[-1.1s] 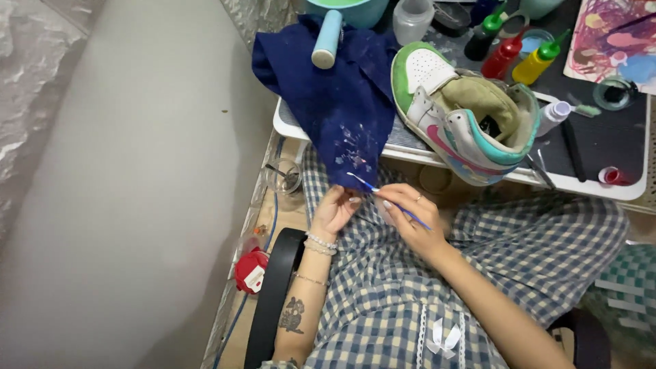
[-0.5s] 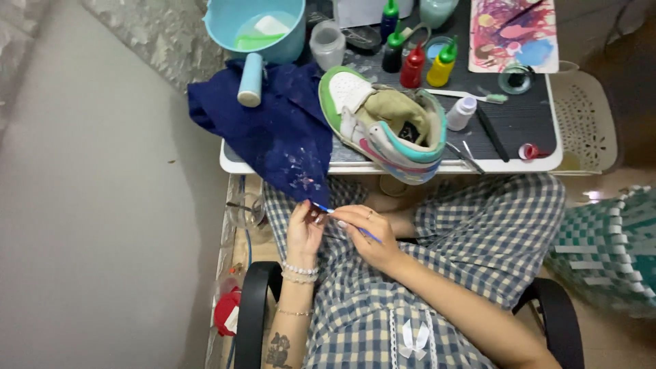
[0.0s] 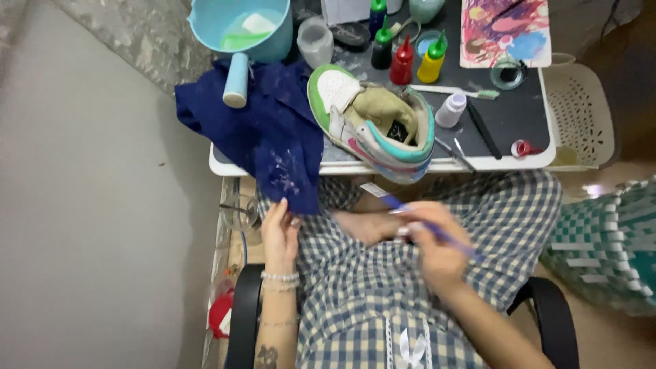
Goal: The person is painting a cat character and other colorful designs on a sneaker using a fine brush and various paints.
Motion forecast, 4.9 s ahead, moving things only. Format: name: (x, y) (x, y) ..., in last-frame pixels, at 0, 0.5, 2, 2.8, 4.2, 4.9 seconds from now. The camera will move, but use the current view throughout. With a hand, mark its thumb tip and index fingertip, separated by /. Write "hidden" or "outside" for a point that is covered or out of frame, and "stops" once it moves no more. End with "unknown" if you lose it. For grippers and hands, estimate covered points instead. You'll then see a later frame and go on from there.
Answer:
blue fine paintbrush: (422, 221) (606, 37) (539, 117) outside (516, 141) (510, 142)
left hand: (286, 200)/(282, 200) (316, 185)/(322, 190) (358, 152)/(365, 161) (341, 157)/(353, 183) (354, 175)/(365, 196) (356, 173)/(367, 194)
right hand: (412, 222)/(406, 215) (603, 33)/(604, 34) (516, 111)/(518, 113) outside (501, 130)/(496, 130) (498, 132)/(493, 131)

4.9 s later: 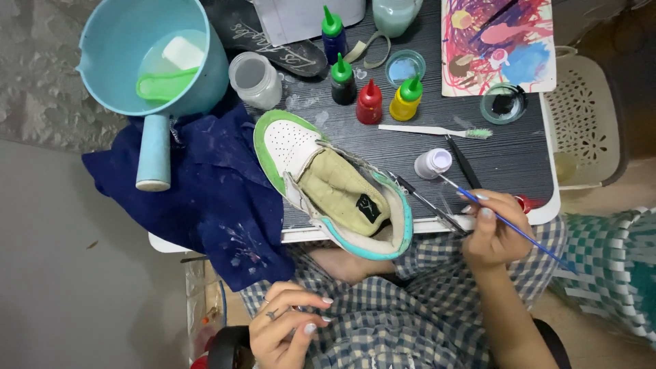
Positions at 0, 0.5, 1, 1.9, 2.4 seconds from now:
blue fine paintbrush: (505, 221) (531, 254) (516, 296) (512, 216) (518, 224)
left hand: (309, 315)/(328, 321) (275, 288)/(280, 302) (272, 272)/(272, 274) (308, 284)/(309, 283) (306, 283)/(307, 283)
right hand: (490, 208)/(483, 201) (525, 257)/(522, 254) (526, 291)/(533, 304) (498, 202)/(491, 195) (512, 212)/(506, 205)

